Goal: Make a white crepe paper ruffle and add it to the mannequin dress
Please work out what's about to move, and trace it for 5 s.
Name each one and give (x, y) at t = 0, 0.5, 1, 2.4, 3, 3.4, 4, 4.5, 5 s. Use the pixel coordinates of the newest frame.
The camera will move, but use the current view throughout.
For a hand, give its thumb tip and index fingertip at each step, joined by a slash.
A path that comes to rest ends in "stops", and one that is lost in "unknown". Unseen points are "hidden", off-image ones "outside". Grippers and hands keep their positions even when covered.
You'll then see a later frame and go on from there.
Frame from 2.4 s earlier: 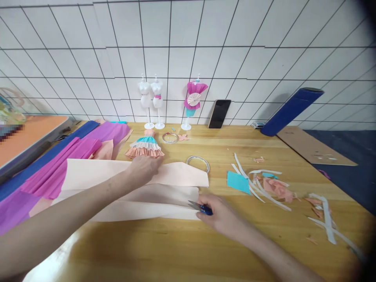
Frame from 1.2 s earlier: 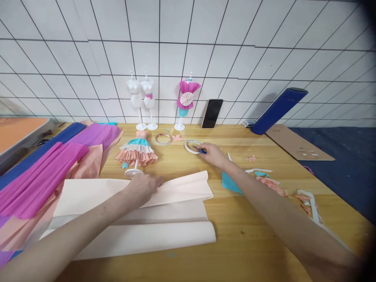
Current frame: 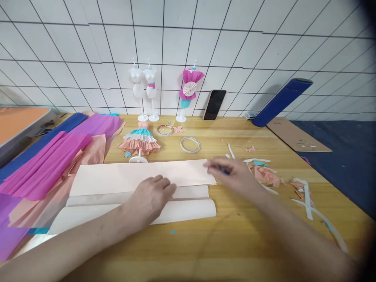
white crepe paper sheet: (139, 191) (138, 198) (138, 200) (142, 201) (140, 201) (140, 197) (141, 194) (143, 197) (135, 174)
blue thread snips: (222, 168) (208, 207) (207, 211) (229, 225) (225, 240) (231, 223) (223, 227) (190, 180) (187, 152)
left hand: (167, 193)/(170, 192) (162, 212)/(158, 216) (162, 212)/(154, 222) (173, 238)/(173, 228) (171, 225)/(171, 228) (169, 220)/(168, 217) (164, 207)/(163, 210) (163, 211)/(165, 213) (158, 185)/(159, 187)
right hand: (208, 168)/(204, 169) (204, 211)/(206, 215) (202, 216)/(208, 221) (221, 222)/(226, 232) (226, 239)/(208, 226) (220, 219)/(219, 224) (220, 218)/(210, 211) (192, 180)/(189, 184) (185, 155)/(183, 157)

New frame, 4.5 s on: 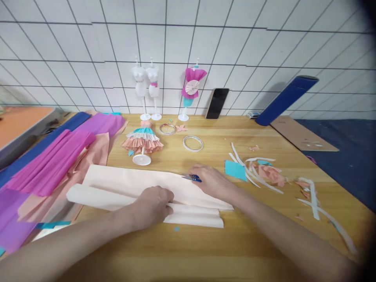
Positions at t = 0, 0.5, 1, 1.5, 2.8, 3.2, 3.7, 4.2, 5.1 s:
white crepe paper sheet: (146, 194) (138, 172) (141, 170) (137, 175) (145, 182) (148, 182) (152, 182) stops
blue thread snips: (193, 178) (190, 150) (209, 169) (237, 183) (222, 199) (227, 204) (242, 232) (229, 248) (230, 239)
left hand: (166, 208)/(168, 210) (160, 183)/(162, 185) (162, 179)/(161, 181) (160, 189)/(163, 195) (172, 215)/(181, 209) (200, 198)/(208, 212) (200, 190)/(206, 214) (193, 191)/(206, 215) (196, 196)/(208, 222)
right hand: (195, 178)/(191, 182) (188, 153)/(186, 155) (200, 167)/(200, 170) (226, 172)/(216, 179) (206, 194)/(213, 206) (209, 195)/(214, 210) (237, 210)/(220, 214) (225, 224)/(213, 238) (227, 219)/(214, 231)

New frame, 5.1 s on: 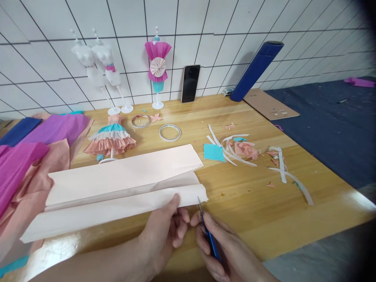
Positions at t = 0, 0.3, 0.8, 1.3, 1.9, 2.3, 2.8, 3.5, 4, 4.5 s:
white crepe paper sheet: (122, 189) (123, 191) (121, 192) (124, 192) (124, 194) (122, 198) (82, 188) (96, 180) stops
blue thread snips: (209, 231) (221, 219) (216, 207) (206, 245) (182, 167) (142, 162) (132, 131) (171, 193) stops
right hand: (204, 212)/(195, 226) (213, 204)/(205, 211) (203, 198)/(207, 218) (201, 225)/(193, 242) (175, 173)/(170, 176) (144, 162)/(141, 167) (122, 134)/(121, 139) (164, 178)/(165, 190) (166, 176)/(164, 187) (166, 177)/(167, 190)

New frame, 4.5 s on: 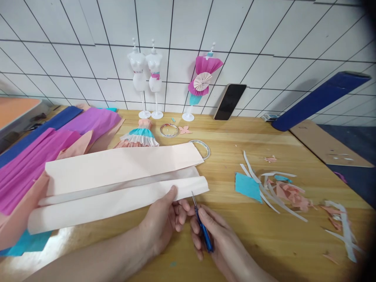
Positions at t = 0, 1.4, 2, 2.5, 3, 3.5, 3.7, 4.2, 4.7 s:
left hand: (172, 185)/(187, 208) (180, 188)/(187, 210) (184, 188)/(188, 210) stops

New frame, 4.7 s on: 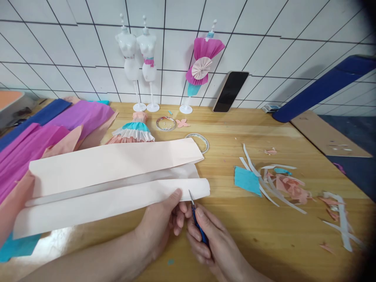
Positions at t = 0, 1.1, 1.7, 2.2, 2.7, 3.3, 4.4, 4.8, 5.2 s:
blue thread snips: (197, 219) (198, 220) (198, 220) (197, 221) (197, 221) (197, 217) (203, 230) (204, 231) (202, 234)
left hand: (180, 186)/(184, 210) (180, 187)/(183, 212) (181, 187)/(185, 214) (176, 184)/(186, 212) (175, 183)/(186, 206) (178, 184)/(187, 205) (182, 192)/(184, 212) (183, 191)/(183, 215) (183, 192)/(183, 220)
right hand: (197, 206)/(191, 221) (197, 205)/(190, 222) (197, 207)/(191, 225) (195, 208)/(192, 226) (196, 206)/(190, 221) (197, 203)/(191, 218) (201, 213)/(196, 230) (201, 214)/(194, 228) (200, 214)/(191, 228)

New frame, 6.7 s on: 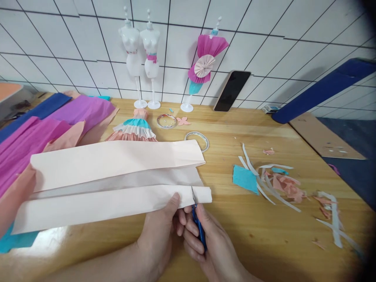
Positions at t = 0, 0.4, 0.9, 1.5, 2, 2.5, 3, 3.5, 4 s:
blue thread snips: (198, 219) (200, 217) (200, 216) (199, 215) (199, 215) (201, 216) (200, 218) (203, 217) (208, 218)
left hand: (180, 190)/(184, 218) (181, 192)/(189, 212) (181, 193)/(192, 219) (180, 195)/(195, 222) (179, 195)/(194, 220) (181, 194)/(194, 217) (179, 194)/(194, 218) (180, 196)/(194, 215) (181, 195)/(187, 211)
right hand: (199, 202)/(189, 217) (201, 199)/(190, 215) (201, 200)/(191, 218) (199, 200)/(193, 218) (199, 199)/(191, 215) (203, 200)/(190, 216) (199, 202)/(191, 217) (202, 200)/(192, 215) (206, 204)/(197, 217)

